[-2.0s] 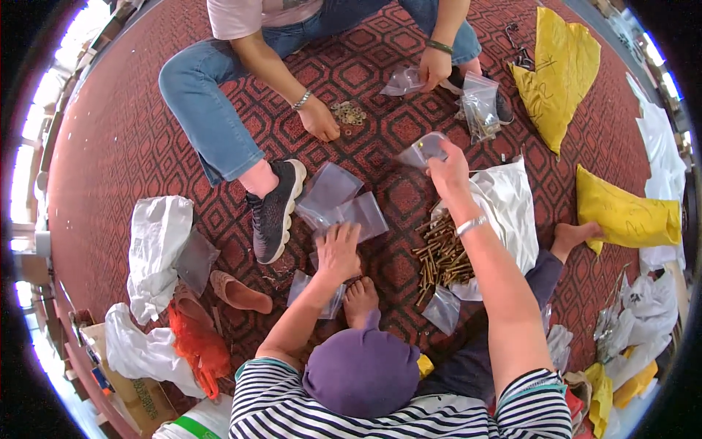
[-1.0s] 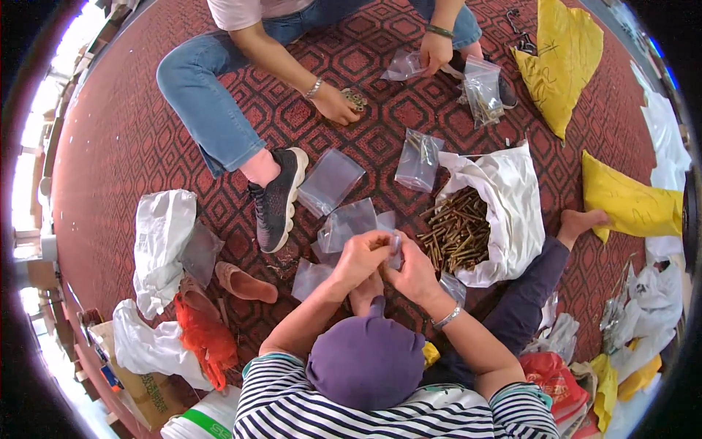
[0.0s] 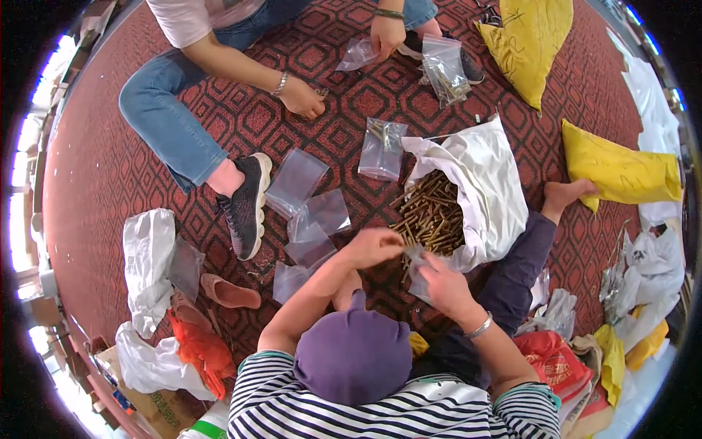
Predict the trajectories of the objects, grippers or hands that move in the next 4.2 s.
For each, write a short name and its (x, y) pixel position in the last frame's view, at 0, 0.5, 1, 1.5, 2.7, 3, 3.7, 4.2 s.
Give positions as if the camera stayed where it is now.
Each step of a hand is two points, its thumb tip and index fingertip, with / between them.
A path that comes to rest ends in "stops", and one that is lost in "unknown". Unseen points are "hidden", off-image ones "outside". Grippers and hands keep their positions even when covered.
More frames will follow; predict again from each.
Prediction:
clear zip bag: (422, 274) (431, 278) (429, 282) (426, 284) (423, 283) (414, 287) (422, 282) (414, 286)
handful of brass screws: hidden (386, 220) (369, 227) (368, 235) (380, 210) (379, 215) (406, 198) (397, 211)
left hand: (396, 255)/(403, 253) (377, 228)/(375, 223) (372, 233)/(374, 227) (359, 216)/(364, 204) (382, 192)/(389, 190) (364, 186)/(382, 188) (410, 206)/(403, 206) (396, 217)/(390, 219)
right hand: (430, 283)/(422, 269) (444, 287)/(440, 263) (436, 293)/(434, 269) (429, 295)/(425, 271) (428, 294)/(422, 269) (419, 297)/(413, 274) (426, 294)/(420, 270) (416, 299)/(409, 275)

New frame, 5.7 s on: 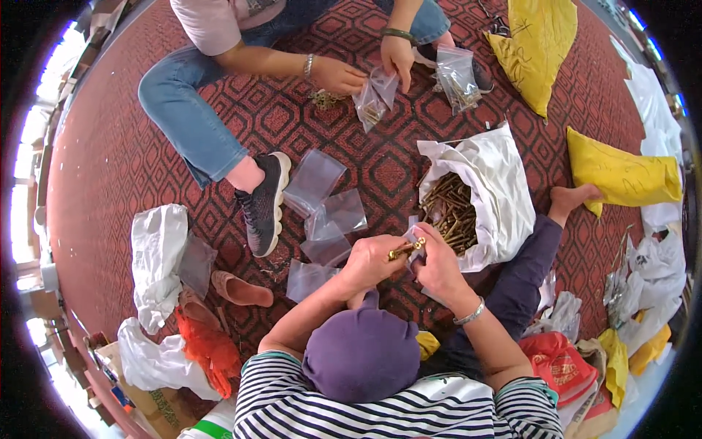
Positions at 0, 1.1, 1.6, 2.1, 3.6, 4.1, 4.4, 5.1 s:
clear zip bag: (416, 244) (392, 228) (411, 150) (390, 123) stops
clear zip bag with washers: (385, 86) (385, 86) (385, 86) (369, 173) (480, 206) (477, 222) (472, 229) (471, 226)
handful of brass screws: hidden hidden hidden hidden (429, 243) (413, 245) (390, 229) (417, 227)
left hand: (403, 254)/(407, 249) (362, 210)/(371, 193) (314, 217)/(308, 201) (362, 187)/(359, 191) (424, 255)/(427, 250) (403, 237)/(402, 235) (383, 231)/(381, 231) (405, 234)/(416, 223)
right hand: (416, 262)/(412, 233) (377, 243)/(373, 209) (403, 157)/(402, 141) (390, 207)/(399, 189) (499, 221)/(495, 203) (497, 232)/(490, 216) (491, 235)/(483, 219) (490, 236)/(483, 217)

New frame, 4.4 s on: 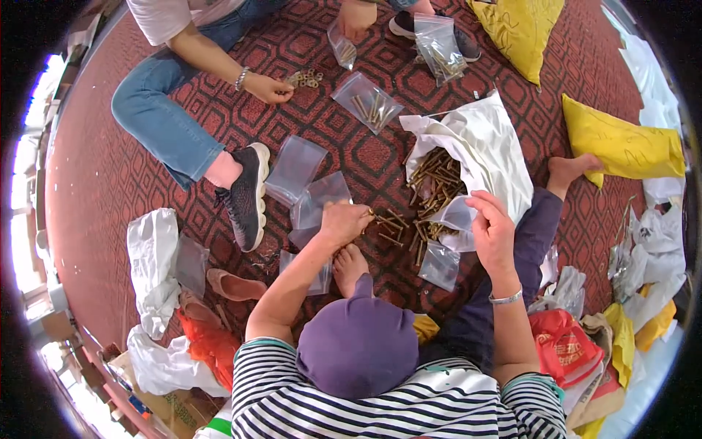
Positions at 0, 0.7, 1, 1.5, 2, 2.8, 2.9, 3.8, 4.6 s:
clear zip bag with washers: (455, 216) (454, 213) (459, 210) (452, 214) (442, 218) (448, 214) (448, 214) (386, 225) (341, 233)
handful of brass screws: (372, 216) (402, 211) (405, 196) (395, 207) (362, 209) (407, 226) (407, 227) (368, 223) (345, 222)
left hand: (364, 219)/(362, 219) (389, 220)/(401, 207) (396, 211)/(398, 207) (393, 210)/(398, 208) (362, 216)/(355, 214) (392, 231)/(391, 227) (394, 234)/(393, 230) (379, 228)/(379, 217) (332, 197)/(348, 178)
right hand: (480, 220)/(469, 203) (479, 221)/(469, 201) (481, 220)/(471, 200) (474, 222)/(464, 202) (467, 223)/(456, 204) (470, 221)/(459, 202) (469, 221)/(458, 203) (399, 236)/(387, 206) (367, 236)/(351, 202)

